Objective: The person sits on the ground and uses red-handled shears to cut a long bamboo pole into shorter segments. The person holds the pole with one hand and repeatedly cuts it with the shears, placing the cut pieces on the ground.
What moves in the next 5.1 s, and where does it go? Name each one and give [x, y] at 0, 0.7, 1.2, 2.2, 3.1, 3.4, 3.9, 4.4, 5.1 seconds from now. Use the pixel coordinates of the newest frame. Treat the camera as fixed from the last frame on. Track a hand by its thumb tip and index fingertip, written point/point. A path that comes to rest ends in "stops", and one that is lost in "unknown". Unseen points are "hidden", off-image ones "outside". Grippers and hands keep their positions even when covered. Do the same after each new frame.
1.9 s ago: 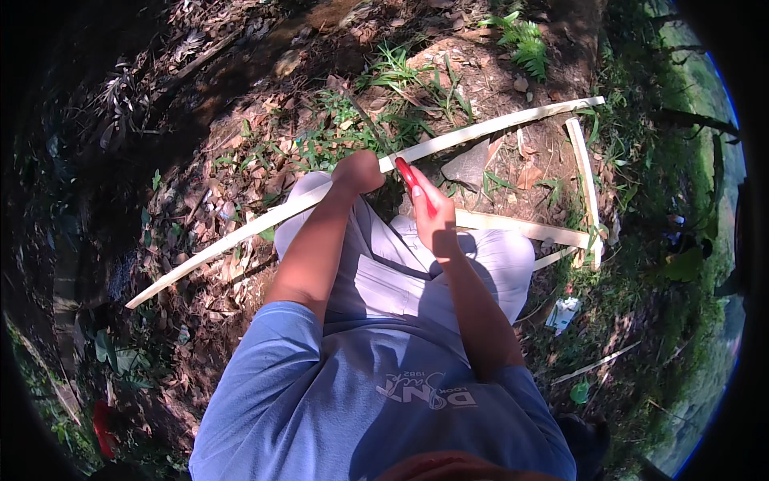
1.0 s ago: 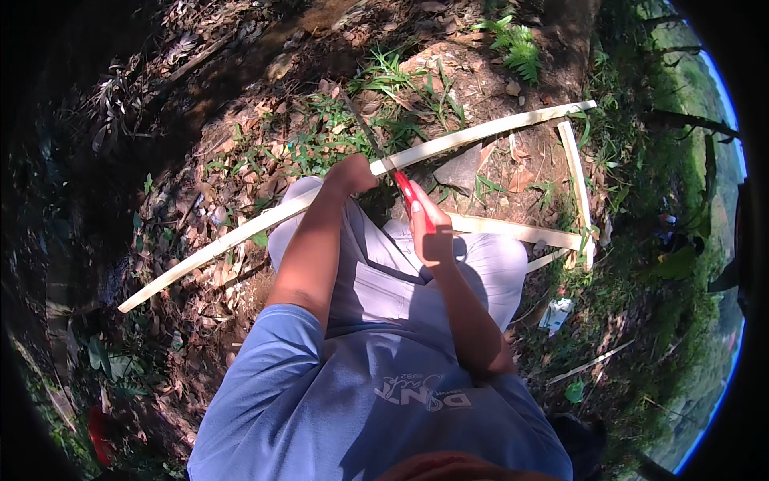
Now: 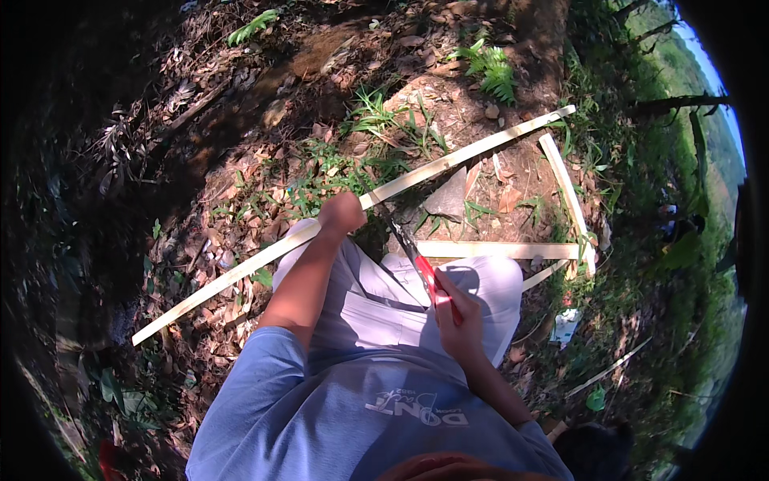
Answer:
red-handled hand saw: [415, 254] [362, 176] [419, 280] [405, 259] [397, 242] [416, 281] [367, 183] [371, 201] [373, 202]
right hand: [437, 293]/[435, 270] [378, 202]/[377, 187] [448, 325]/[445, 301] [429, 295]/[426, 272] [415, 278]/[415, 258] [443, 326]/[442, 300] [383, 208]/[382, 194] [384, 231]/[386, 209] [382, 231]/[384, 207]

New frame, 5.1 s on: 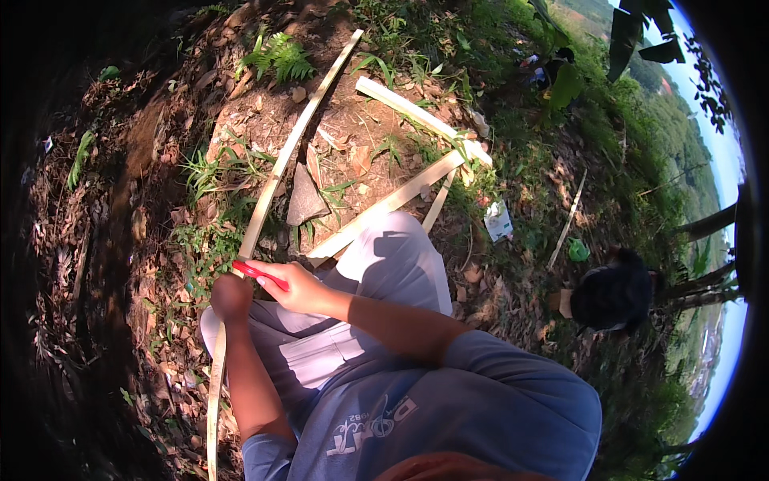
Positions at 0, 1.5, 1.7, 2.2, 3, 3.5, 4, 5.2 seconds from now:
red-handled hand saw: [233, 263] [256, 267] [219, 252] [294, 281] [227, 257] [251, 277] [298, 296] [324, 300]
right hand: [259, 281]/[246, 260] [294, 281]/[281, 264] [247, 261]/[238, 247] [335, 295]/[321, 278] [255, 266]/[245, 251] [285, 297]/[271, 275] [342, 323]/[323, 297] [375, 317]/[357, 298]

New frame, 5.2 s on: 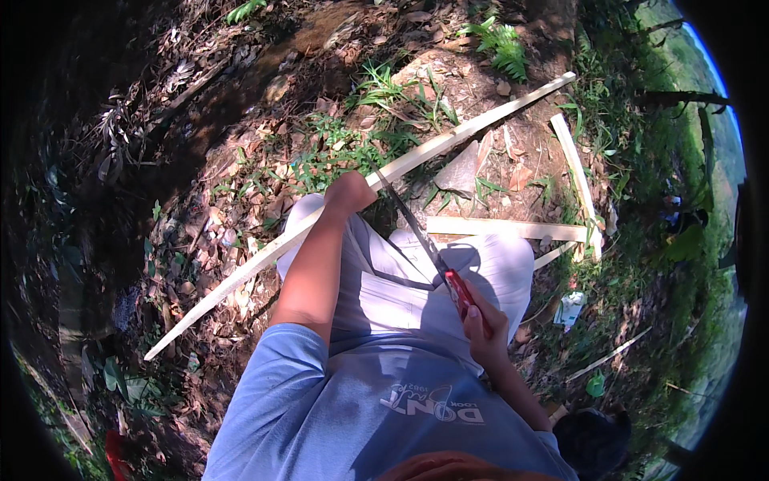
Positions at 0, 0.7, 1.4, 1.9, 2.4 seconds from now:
red-handled hand saw: [439, 262] [377, 161] [446, 272] [416, 214] [370, 156]
right hand: [468, 306]/[465, 280] [397, 188]/[395, 174] [477, 316]/[474, 289] [441, 251]/[439, 230] [391, 181]/[388, 167]

